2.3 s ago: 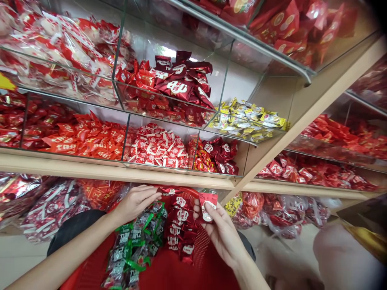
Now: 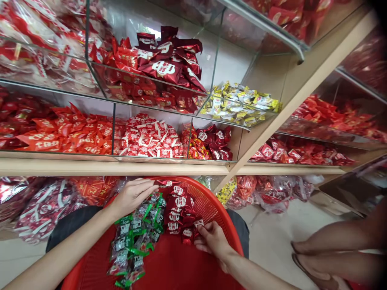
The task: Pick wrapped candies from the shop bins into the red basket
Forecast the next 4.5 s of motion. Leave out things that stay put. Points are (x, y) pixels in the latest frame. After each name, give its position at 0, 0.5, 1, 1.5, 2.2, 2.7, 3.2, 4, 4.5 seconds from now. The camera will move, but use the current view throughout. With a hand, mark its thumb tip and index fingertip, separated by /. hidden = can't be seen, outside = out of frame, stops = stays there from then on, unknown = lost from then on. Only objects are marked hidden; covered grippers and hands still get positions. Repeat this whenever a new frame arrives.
dark red candy with white label: (166, 184) (166, 184) (166, 184) (174, 191) (185, 185) (213, 170) (218, 170) (216, 170) (213, 169)
left hand: (156, 189)/(158, 194) (157, 190)/(160, 193) (156, 191)/(157, 196) (162, 193)/(163, 203) (167, 191)/(169, 202) (165, 190)/(168, 198) stops
right hand: (195, 223)/(207, 228) (193, 222)/(198, 229) (200, 223)/(205, 215) (184, 200)/(181, 196) (198, 188)/(199, 193) (222, 173)/(223, 174) (223, 176)/(226, 176) (205, 170)/(207, 172) (203, 167)/(201, 174)

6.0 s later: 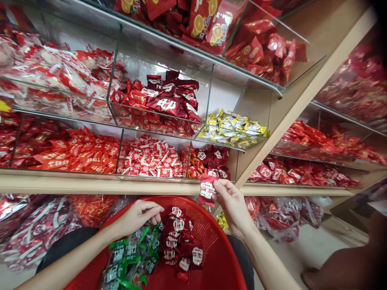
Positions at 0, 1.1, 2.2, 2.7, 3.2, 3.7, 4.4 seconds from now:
dark red candy with white label: (207, 190) (180, 214) (200, 241) (195, 240) (199, 243) stops
dark red candy with white label: hidden hidden hidden hidden hidden (226, 174) (184, 231)
left hand: (161, 209)/(163, 217) (178, 209)/(178, 217) (175, 208)/(179, 215) (177, 211)/(179, 217) (178, 210)/(179, 218) (179, 210)/(179, 219) (184, 224)/(188, 219)
right hand: (216, 183)/(215, 185) (186, 218)/(186, 211) (203, 245)/(208, 244) (196, 249)/(200, 245) (218, 193)/(222, 195) (231, 172)/(231, 174) (192, 224)/(198, 236)

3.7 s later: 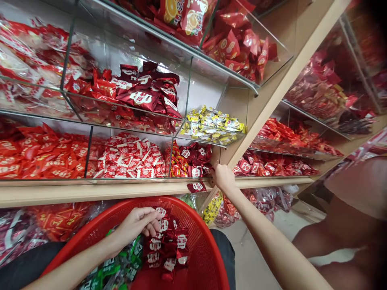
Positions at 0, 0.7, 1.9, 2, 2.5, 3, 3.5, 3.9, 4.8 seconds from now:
dark red candy with white label: (210, 172) (166, 234) (171, 228) (179, 225) (186, 227) (181, 227) hidden hidden hidden
dark red candy with white label: hidden hidden hidden hidden (196, 173) (196, 173) (196, 173) (195, 172) (203, 168)
left hand: (161, 212)/(161, 221) (165, 227)/(170, 220) (168, 232)/(172, 230) (167, 226)/(170, 224) (164, 221)/(168, 226) stops
right hand: (214, 169)/(215, 171) (174, 226)/(181, 238) (180, 227)/(178, 232) (187, 220)/(185, 225) (188, 224)/(187, 230) (189, 223)/(185, 221) (186, 252)/(184, 238) (201, 173)/(196, 170) (208, 168)/(209, 169)

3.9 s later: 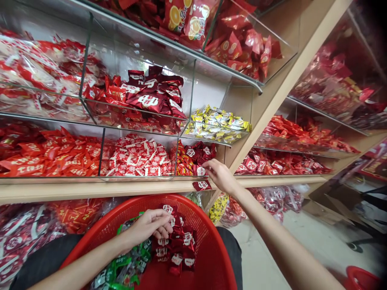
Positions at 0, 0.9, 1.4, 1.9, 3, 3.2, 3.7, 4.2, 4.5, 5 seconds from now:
dark red candy with white label: (200, 170) (208, 166) (170, 222) (189, 223) (187, 232) (187, 232) (187, 232) (187, 232) hidden hidden
dark red candy with white label: hidden hidden (204, 170) (204, 170) (204, 170) (205, 169) (204, 168) (183, 191) (169, 213) (167, 206)
left hand: (171, 216)/(173, 223) (171, 215)/(173, 223) (175, 232)/(175, 235) (169, 211)/(170, 219) (167, 208)/(168, 217) (166, 207)/(167, 215) (165, 205)/(166, 214) (162, 201)/(168, 212) (167, 210)/(167, 220) (162, 203)/(164, 209)
right hand: (206, 171)/(201, 168) (213, 165)/(214, 166) (175, 215)/(176, 218) (191, 218)/(192, 215) (199, 196)/(198, 196) (206, 166)/(208, 166) (202, 166)/(206, 164) (180, 197)/(186, 187) (166, 223)/(170, 197) (185, 205)/(187, 215)

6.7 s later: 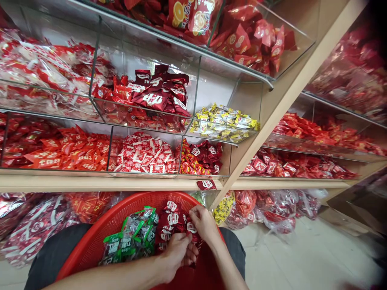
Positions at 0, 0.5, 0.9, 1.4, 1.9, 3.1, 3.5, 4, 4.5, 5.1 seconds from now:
round red plastic basket: (148, 259) (148, 254) (148, 255) (147, 253) (154, 243) (153, 234) (153, 235) (152, 232) (152, 236) (151, 243)
left hand: (195, 231)/(193, 241) (191, 224)/(195, 246) (188, 223)/(194, 245) (189, 230)/(192, 267) (152, 208)/(154, 200) (140, 200)/(143, 193) stops
right hand: (192, 211)/(191, 218) (191, 211)/(191, 217) (191, 211)/(191, 218) (190, 211)/(191, 218) (193, 206)/(190, 212) (198, 156)/(194, 143) (208, 157)/(204, 144) (224, 168)/(210, 160) unknown

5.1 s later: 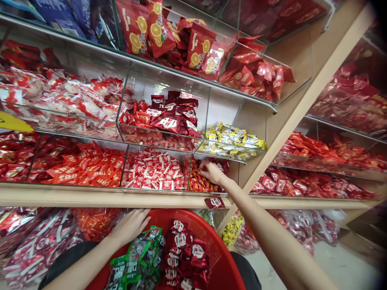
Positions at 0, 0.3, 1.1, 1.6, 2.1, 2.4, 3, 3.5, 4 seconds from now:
red and yellow candy: (200, 170) (204, 173) (178, 254) outside outside outside outside stops
round red plastic basket: (162, 267) (164, 275) outside outside outside outside outside (160, 283) (159, 284)
right hand: (199, 172)/(200, 169) (204, 177)/(202, 170) (176, 264)/(177, 250) outside outside outside (205, 186)/(207, 188) (195, 181)/(204, 182) (198, 185)/(205, 182)

